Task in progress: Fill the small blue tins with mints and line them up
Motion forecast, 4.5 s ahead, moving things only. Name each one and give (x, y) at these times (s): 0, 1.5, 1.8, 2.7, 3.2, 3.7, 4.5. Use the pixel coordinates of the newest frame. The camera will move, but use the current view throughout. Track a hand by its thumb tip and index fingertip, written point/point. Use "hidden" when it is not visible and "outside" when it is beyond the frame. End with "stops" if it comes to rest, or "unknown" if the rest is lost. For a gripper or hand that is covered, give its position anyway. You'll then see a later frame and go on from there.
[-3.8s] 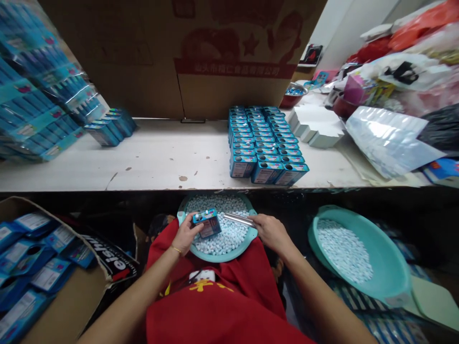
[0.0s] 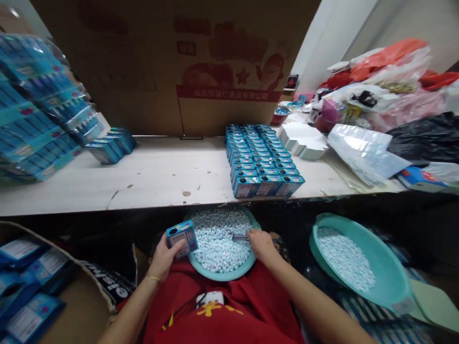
small blue mint tin: (182, 238) (209, 236) (199, 240) (200, 234) (200, 235) (203, 235) (204, 237)
narrow metal scoop: (241, 237) (218, 230) (243, 237) (220, 228) (237, 230) (230, 237) (215, 232)
left hand: (185, 239)/(181, 230) (210, 241)/(208, 228) (203, 238)/(199, 231) (205, 239)/(203, 227) (203, 239)/(199, 229) (205, 238)/(201, 229) (206, 244)/(205, 231)
right hand: (253, 237)/(249, 238) (229, 226)/(226, 229) (255, 234)/(250, 236) (236, 227)/(229, 229) (254, 230)/(246, 232) (235, 239)/(226, 234) (228, 230)/(225, 233)

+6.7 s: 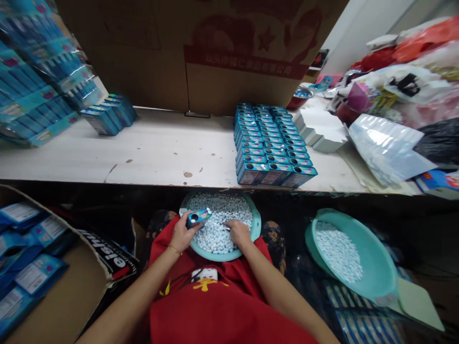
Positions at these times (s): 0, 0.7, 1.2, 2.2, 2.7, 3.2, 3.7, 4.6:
small blue mint tin: (198, 219) (204, 218) (198, 216) (205, 160) stops
small blue mint tin: (10, 307) (10, 307) (10, 307) (10, 307) (19, 317) (46, 294) (174, 234) (202, 222)
narrow metal scoop: (226, 226) (215, 216) (237, 216) (237, 225) (230, 230) (223, 234) (243, 222) (227, 212)
left hand: (199, 225)/(195, 213) (202, 225)/(201, 213) (195, 222)/(196, 210) (65, 230)/(46, 227) (35, 307)/(3, 318) outside/(74, 255) (174, 239)/(173, 217) (204, 237)/(199, 209)
right hand: (235, 227)/(227, 225) (225, 217)/(222, 221) (256, 218)/(246, 214) (251, 234)/(248, 228) unknown

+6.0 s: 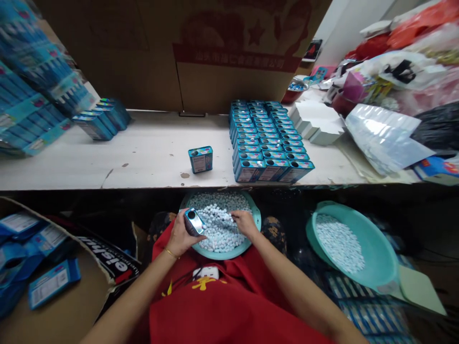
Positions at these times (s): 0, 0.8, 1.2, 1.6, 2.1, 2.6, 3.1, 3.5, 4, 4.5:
narrow metal scoop: (226, 217) (221, 210) (219, 220) (220, 211) (210, 212) (226, 221) (218, 211) (207, 212) (236, 219) (222, 223)
right hand: (233, 217)/(227, 214) (238, 210)/(235, 212) (228, 222)/(221, 219) (236, 214)/(227, 211) (217, 213)/(217, 215) (236, 223)/(230, 222) (234, 213)/(225, 211) (217, 212)/(216, 215) (253, 220)/(245, 219) (229, 223)/(223, 221)

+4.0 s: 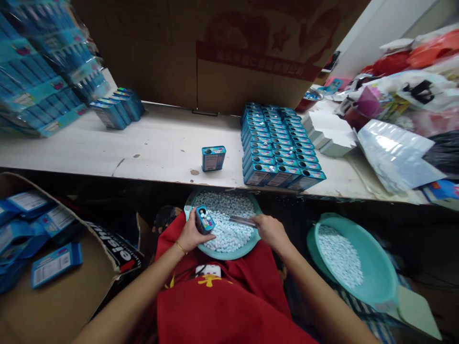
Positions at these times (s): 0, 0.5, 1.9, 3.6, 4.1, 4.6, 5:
small blue mint tin: (205, 220) (204, 222) (193, 214) (216, 157) stops
small blue mint tin: (56, 265) (56, 265) (56, 265) (56, 268) (71, 261) (43, 250) (183, 221)
narrow metal scoop: (242, 221) (226, 222) (240, 226) (226, 233) (228, 236) (249, 223) (227, 220)
left hand: (213, 236)/(199, 208) (213, 239)/(199, 209) (201, 222)/(188, 200) (63, 268)/(41, 262) (69, 265)/(66, 251) (46, 251)/(29, 239) (177, 218)/(172, 210)
right hand: (260, 223)/(251, 221) (234, 224)/(227, 221) (257, 231)/(247, 226) (238, 239)/(235, 235) (240, 240)/(236, 236) (263, 228)/(255, 225) (229, 222)/(224, 219)

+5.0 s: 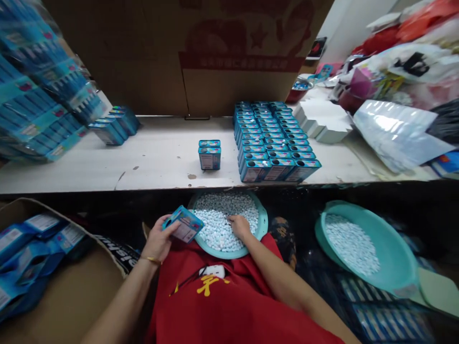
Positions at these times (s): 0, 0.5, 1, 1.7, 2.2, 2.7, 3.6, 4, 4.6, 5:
small blue mint tin: (184, 225) (205, 215) (210, 217) (214, 214) (201, 216) (213, 218) (204, 215) (209, 216) (202, 218) (213, 221)
narrow metal scoop: (229, 220) (227, 209) (216, 211) (236, 216) (233, 212) (220, 214) (231, 217) (225, 214) (245, 218) (230, 220)
left hand: (177, 222)/(172, 216) (210, 221)/(206, 211) (214, 223)/(212, 213) (217, 211)/(212, 207) (208, 219)/(202, 212) (217, 224)/(213, 214) (208, 217)/(203, 212) (215, 222)/(212, 213) (206, 217)/(201, 213) (212, 215)/(208, 213)
right hand: (232, 222)/(227, 219) (243, 212)/(235, 211) (224, 213)/(223, 215) (242, 217)/(236, 214) (248, 215)/(239, 213) (230, 215)/(228, 218) (239, 218)/(233, 215) (244, 214)/(236, 215) (258, 217)/(253, 219) (233, 220)/(228, 218)

